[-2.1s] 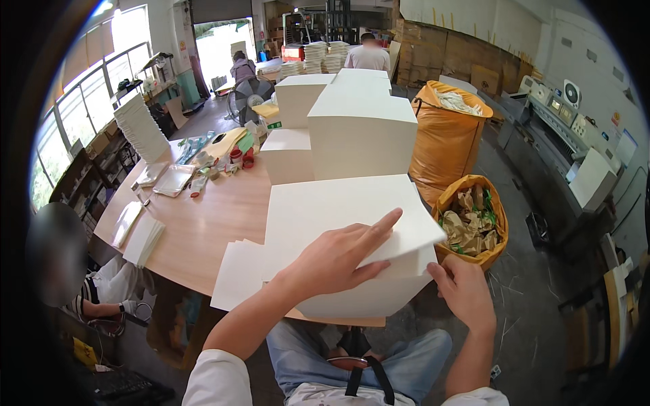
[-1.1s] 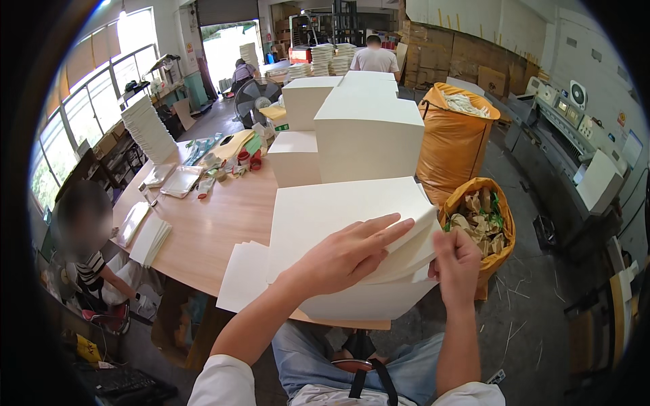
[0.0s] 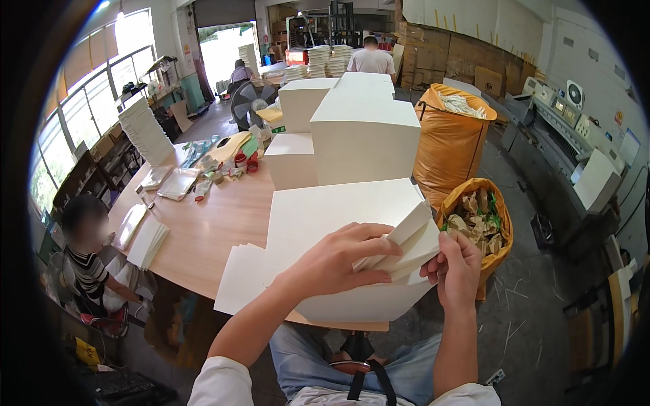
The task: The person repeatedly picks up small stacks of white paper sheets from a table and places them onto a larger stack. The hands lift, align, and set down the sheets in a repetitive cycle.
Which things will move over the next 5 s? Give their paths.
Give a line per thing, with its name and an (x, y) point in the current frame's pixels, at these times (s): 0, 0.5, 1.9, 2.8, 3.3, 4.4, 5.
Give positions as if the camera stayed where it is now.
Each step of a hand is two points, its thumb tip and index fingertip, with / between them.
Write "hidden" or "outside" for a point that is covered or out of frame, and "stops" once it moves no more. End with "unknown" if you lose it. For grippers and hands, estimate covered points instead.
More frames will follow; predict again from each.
left hand: (386, 278)/(396, 254) (387, 281)/(397, 258) (385, 259)/(410, 250) (387, 271)/(406, 247) (389, 279)/(402, 255) (389, 265)/(405, 249) (388, 280)/(402, 255)
right hand: (444, 231)/(443, 258) (442, 230)/(440, 254) (428, 241)/(438, 265) (456, 232)/(443, 265) (441, 232)/(439, 261) (435, 241)/(433, 263) (446, 253)/(443, 263)

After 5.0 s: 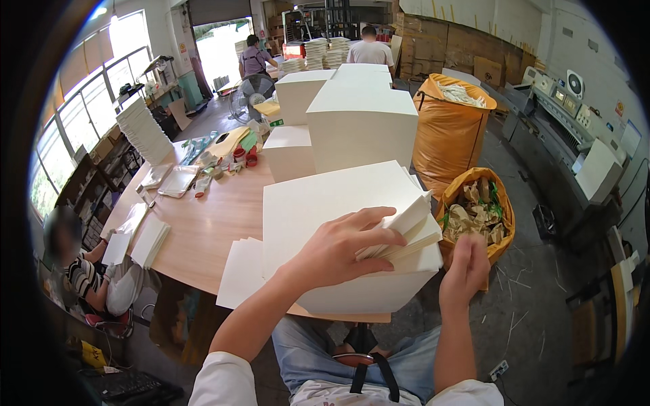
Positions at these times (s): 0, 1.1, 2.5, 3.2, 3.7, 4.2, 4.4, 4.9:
batch of white paper sheets: (340, 210) (344, 218) (231, 257) (246, 271) stops
left hand: (386, 270)/(399, 244) (274, 272)/(275, 254) (223, 294)/(224, 284) (234, 310)/(236, 313) (367, 247)/(371, 238) (363, 245)/(373, 238) (367, 249)/(375, 240) (373, 275)/(384, 237)
right hand: (444, 242)/(442, 253) (379, 294)/(387, 267) (405, 277)/(404, 256) (458, 274)/(461, 248) (440, 265)/(436, 259) (428, 247)/(443, 267) (430, 229)/(439, 256) (434, 220)/(438, 250)

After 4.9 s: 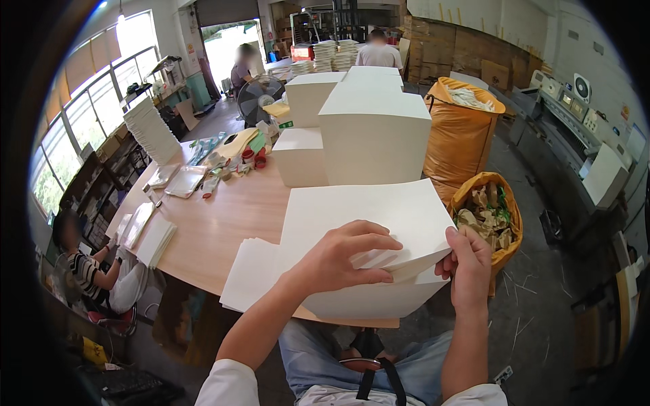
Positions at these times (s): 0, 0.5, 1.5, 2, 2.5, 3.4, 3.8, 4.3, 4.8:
left hand: (388, 281)/(400, 243) (388, 277)/(399, 249) (390, 272)/(398, 248) (388, 281)/(400, 253) (390, 283)/(419, 248) (390, 261)/(407, 249) (393, 284)/(405, 253) (389, 260)/(408, 246) (392, 279)/(404, 251)
right hand: (451, 226)/(455, 256) (453, 227)/(455, 257) (450, 227)/(451, 258) (458, 235)/(460, 262) (399, 298)/(400, 273) (441, 233)/(451, 258) (450, 230)/(451, 256) (445, 229)/(443, 255) (452, 227)/(449, 256)

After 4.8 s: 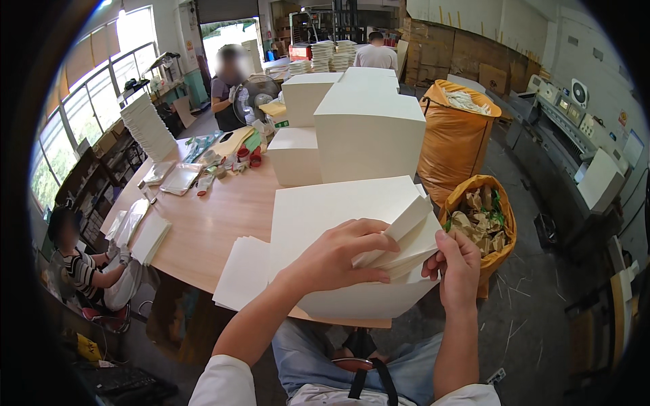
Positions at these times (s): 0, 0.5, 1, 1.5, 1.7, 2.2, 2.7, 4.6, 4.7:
left hand: (383, 279)/(395, 252) (383, 273)/(394, 254) (384, 262)/(398, 247) (383, 281)/(396, 254) (385, 284)/(407, 256) (386, 278)/(406, 239) (386, 265)/(415, 241) (391, 269)/(406, 248) (391, 266)/(406, 246)
right hand: (443, 228)/(440, 257) (445, 226)/(440, 251) (441, 233)/(435, 256) (441, 256)/(445, 269) (387, 295)/(391, 275) (409, 290)/(411, 275) (427, 248)/(439, 268) (439, 234)/(440, 263) (437, 235)/(438, 263)

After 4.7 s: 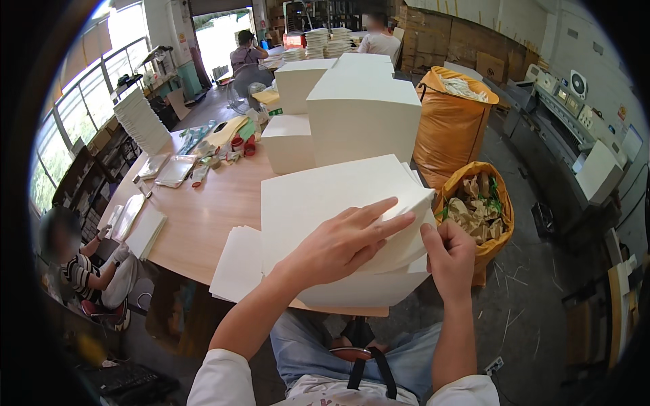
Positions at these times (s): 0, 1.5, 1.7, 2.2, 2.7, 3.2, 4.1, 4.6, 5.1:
left hand: (386, 253)/(401, 233) (388, 268)/(399, 243) (391, 275)/(419, 245) (386, 261)/(399, 230) (386, 249)/(418, 223) (393, 265)/(407, 242) (386, 246)/(414, 233) (392, 270)/(404, 244) (387, 255)/(406, 240)
right hand: (433, 221)/(434, 250) (413, 263)/(424, 256) (389, 286)/(388, 263) (411, 273)/(411, 259) (414, 238)/(433, 256) (437, 224)/(437, 248) (431, 226)/(428, 254) (436, 225)/(434, 252) (436, 225)/(433, 251)

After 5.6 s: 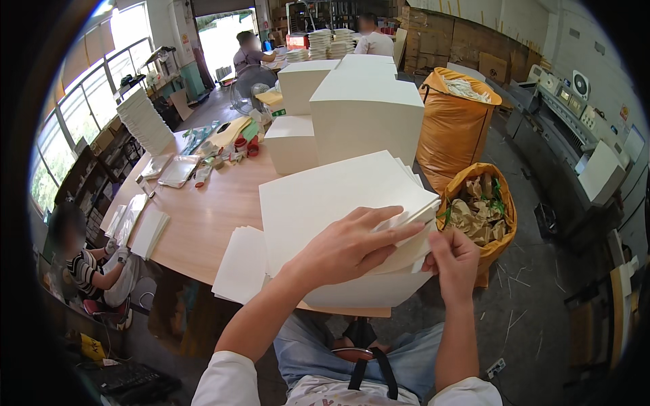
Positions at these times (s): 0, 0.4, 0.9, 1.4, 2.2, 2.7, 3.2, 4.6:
batch of white paper sheets: (340, 206) (341, 207) (341, 207) (344, 210) (351, 239) (356, 242) (213, 235) (249, 264)
left hand: (394, 252)/(417, 234) (396, 269)/(409, 244) (392, 270)/(407, 244) (395, 278)/(423, 250) (313, 314)/(303, 304) (315, 285)/(328, 277) (199, 291)/(201, 277) (248, 293)/(250, 292)
right hand: (439, 230)/(434, 252) (443, 227)/(436, 250) (443, 234)/(439, 255) (390, 292)/(391, 266) (386, 284)/(395, 263) (392, 286)/(404, 262) (400, 275)/(409, 250) (425, 294)/(413, 290)

